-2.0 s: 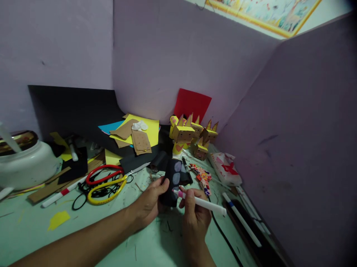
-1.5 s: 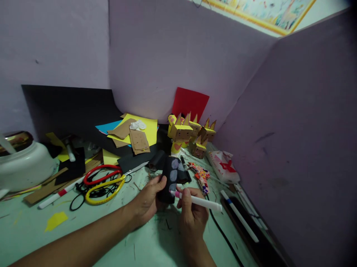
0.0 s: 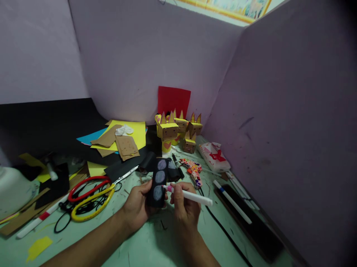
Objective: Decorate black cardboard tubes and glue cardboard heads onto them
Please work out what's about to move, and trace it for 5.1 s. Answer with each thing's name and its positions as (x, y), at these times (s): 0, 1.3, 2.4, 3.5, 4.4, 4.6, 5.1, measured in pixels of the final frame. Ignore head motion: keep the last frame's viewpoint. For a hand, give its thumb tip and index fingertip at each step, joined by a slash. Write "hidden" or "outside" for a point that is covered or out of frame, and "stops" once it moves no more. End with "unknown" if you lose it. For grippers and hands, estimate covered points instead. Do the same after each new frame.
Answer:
white marker with pink band: (190, 196) (188, 196) (188, 200) (183, 202) (187, 199) stops
right hand: (178, 184)/(172, 190) (177, 187)/(171, 195) (175, 192)/(168, 195) (170, 195)/(164, 199) (175, 191)/(169, 194) stops

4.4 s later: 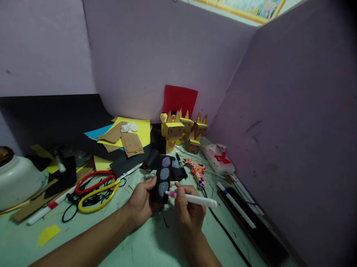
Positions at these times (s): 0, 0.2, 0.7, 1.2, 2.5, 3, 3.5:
long black tube with three ovals: (163, 178) (163, 178) (162, 177) (163, 179) (162, 183) (156, 180) (151, 177)
white marker with pink band: (192, 199) (192, 198) (194, 198) (198, 198) (206, 194) (195, 189) (188, 187)
right hand: (180, 190)/(173, 193) (181, 189)/(174, 192) (182, 188)/(176, 192) (184, 188)/(177, 191) (200, 185)/(197, 179) unknown

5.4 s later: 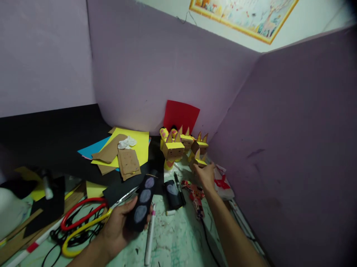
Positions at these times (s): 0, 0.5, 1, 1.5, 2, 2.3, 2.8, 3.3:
long black tube with three ovals: (143, 202) (129, 181) (133, 188) stops
cardboard head with yellow top: (198, 163) (203, 201) (181, 209) (209, 212) (195, 231) (188, 212) (192, 221) (192, 221)
short black tube with heart: (173, 194) (173, 194) (173, 194) (173, 194) (173, 189) (163, 189) (158, 240) outside
left hand: (142, 197)/(147, 200) (127, 182)/(132, 182) (168, 230)/(168, 192) (163, 197)/(161, 187) (176, 187)/(169, 171) (168, 197)/(158, 170) (160, 261)/(155, 211) (134, 231)/(135, 216)
right hand: (193, 161)/(204, 158) (205, 205)/(219, 195) (183, 222)/(201, 192) (210, 216)/(224, 202) (193, 236)/(208, 219) (184, 222)/(200, 202) (165, 261)/(158, 231) (169, 257)/(161, 251)

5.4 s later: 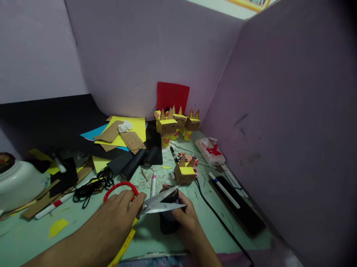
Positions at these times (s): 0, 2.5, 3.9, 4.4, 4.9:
cardboard head with yellow top: (185, 173) (185, 173) hidden (173, 164) (173, 164)
short black tube with heart: (169, 211) (176, 201) (156, 183) (156, 182) (160, 181)
red and yellow scissors: (133, 211) (69, 185) stops
left hand: (125, 217)/(143, 198) (136, 205)/(143, 180) (161, 189)/(158, 173) (162, 189)/(159, 173) (164, 191)/(162, 173)
right hand: (172, 208)/(163, 193) (181, 207)/(182, 184) unknown

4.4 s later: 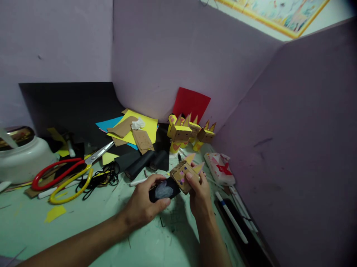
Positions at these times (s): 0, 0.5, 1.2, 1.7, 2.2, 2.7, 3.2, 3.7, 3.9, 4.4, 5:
cardboard head with yellow top: (185, 175) (184, 175) (183, 176) (177, 176) (171, 176) (169, 174) (179, 165) (177, 168) (177, 169) (172, 165) (162, 166)
short black tube with heart: (164, 191) (166, 190) (168, 192) (167, 194) (168, 201) (167, 196) (175, 187) (174, 189) (174, 190) (174, 188) (176, 187)
left hand: (168, 199)/(167, 181) (169, 201)/(169, 181) (172, 200)/(172, 180) (174, 201)/(173, 180) (171, 186)/(167, 160) (172, 182)/(167, 158) (184, 171)/(177, 157) (179, 176)/(173, 158) (180, 177)/(175, 160) (175, 176)/(173, 158) (162, 180)/(164, 163)
right hand: (187, 172)/(191, 162) (184, 174)/(188, 165) (180, 181)/(189, 161) (173, 183)/(181, 160) (171, 204)/(185, 158) (156, 200)/(160, 180) (159, 194)/(165, 188) (162, 194)/(166, 188) (162, 194)/(167, 188) (164, 194)/(168, 183) (169, 194)/(171, 179)

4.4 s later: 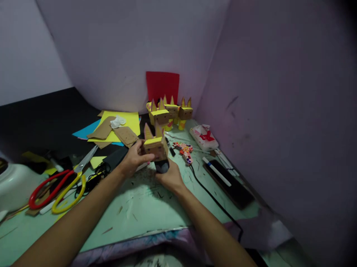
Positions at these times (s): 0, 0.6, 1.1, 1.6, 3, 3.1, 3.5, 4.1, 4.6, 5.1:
cardboard head with yellow top: (156, 148) (149, 152) (163, 147) (148, 148) (157, 152) stops
short black tube with heart: (162, 166) (163, 165) (163, 167) (164, 171) (159, 169) (159, 171) (159, 171) (153, 172) (154, 171) (152, 165)
colorful patterned glue gun: (185, 150) (185, 150) (185, 150) (185, 150) (183, 147) (183, 147) (190, 133) (189, 167) (186, 172) (188, 168)
left hand: (156, 156)/(153, 142) (148, 164)/(148, 149) (164, 153)/(166, 143) (149, 147)/(146, 139) (157, 179)/(159, 166) (157, 180)/(159, 167) (154, 181)/(158, 167) (153, 178)/(160, 170) (155, 175)/(159, 168) (159, 177)/(159, 167)

